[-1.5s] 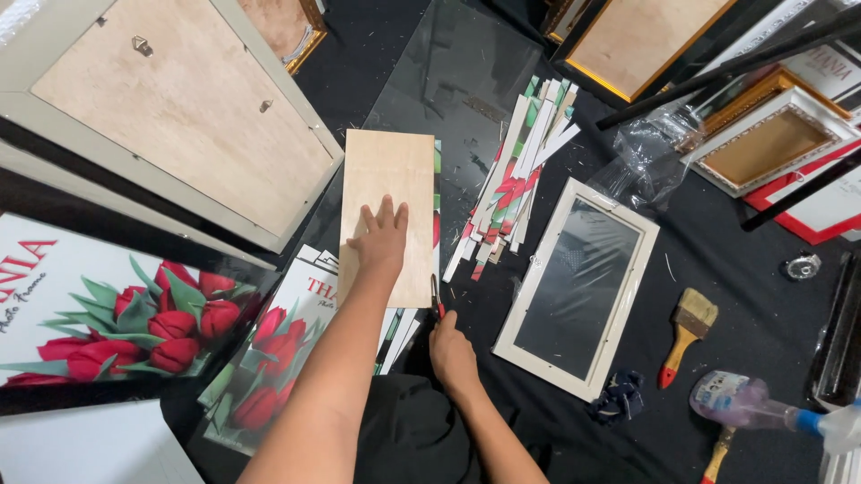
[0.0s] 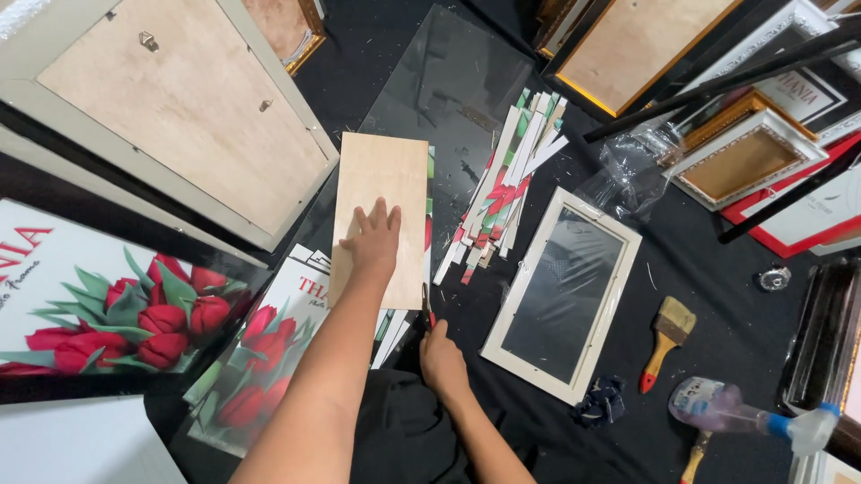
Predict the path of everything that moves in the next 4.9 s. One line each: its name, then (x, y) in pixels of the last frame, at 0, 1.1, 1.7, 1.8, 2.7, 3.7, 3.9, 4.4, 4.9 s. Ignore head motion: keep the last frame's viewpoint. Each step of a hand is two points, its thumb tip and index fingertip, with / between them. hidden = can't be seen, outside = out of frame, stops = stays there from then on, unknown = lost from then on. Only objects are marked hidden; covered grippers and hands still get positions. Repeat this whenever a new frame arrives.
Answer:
red utility knife: (429, 311) (445, 230) (433, 307) (444, 296) (451, 222) (431, 275) (429, 268) (439, 304) (428, 273)
left hand: (379, 267)/(396, 213) (379, 266)/(397, 214) (380, 275)/(395, 208) (380, 268)/(397, 214) (379, 242)/(398, 198) (388, 275)/(403, 226) stops
right hand: (427, 336)/(432, 338) (440, 245)/(444, 252) (431, 328)/(438, 335) (437, 316)/(447, 316) (429, 247)/(453, 242) (427, 296)/(432, 299) (426, 291)/(429, 292) (436, 325)/(441, 330) (425, 295)/(428, 298)

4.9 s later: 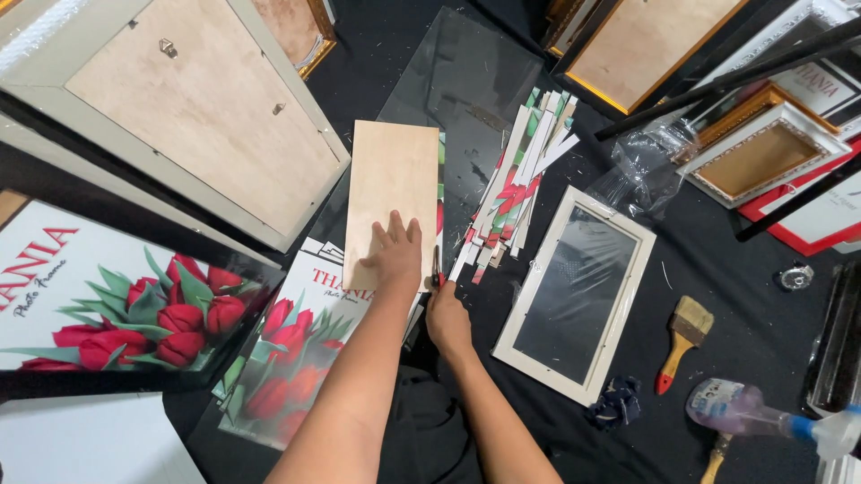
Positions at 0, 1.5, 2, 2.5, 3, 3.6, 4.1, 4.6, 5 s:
red utility knife: (439, 273) (442, 274) (449, 318) (468, 247) (439, 251) (452, 289) (439, 286) (446, 282) (457, 314)
narrow tulip-print paper strip: (440, 207) (440, 207) (440, 207) (457, 205) (469, 202) stops
right hand: (435, 295)/(439, 298) (439, 293)/(445, 297) (445, 335)/(453, 340) (453, 265)/(466, 262) (436, 269)/(439, 275) (448, 305)/(452, 312) (436, 307)/(440, 312) (443, 300)/(447, 306) (454, 335)/(462, 337)

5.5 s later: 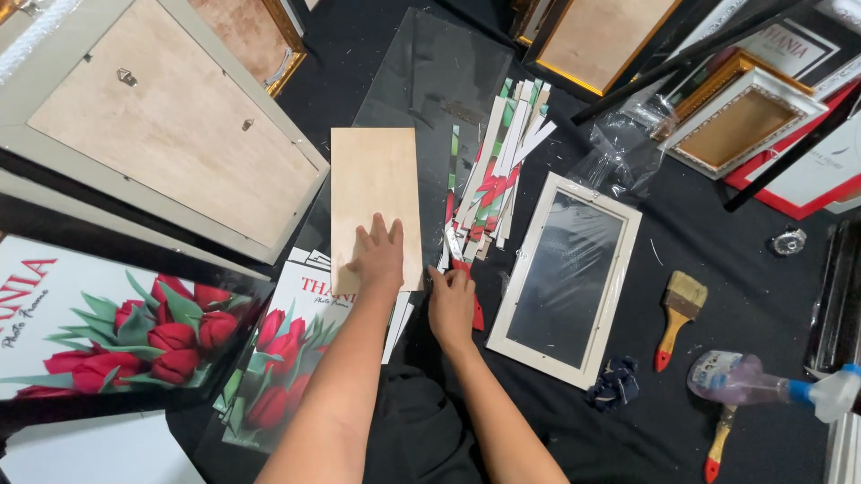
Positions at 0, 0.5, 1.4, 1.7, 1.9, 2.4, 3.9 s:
red utility knife: (463, 272) (459, 262) (426, 281) (428, 297) (428, 300) (429, 311) (463, 255)
right hand: (437, 292)/(434, 271) (452, 289)/(456, 282) (427, 306)/(432, 301) (427, 322)/(431, 322) (428, 324)/(431, 326) (429, 335)/(433, 334) (439, 279)/(446, 260)

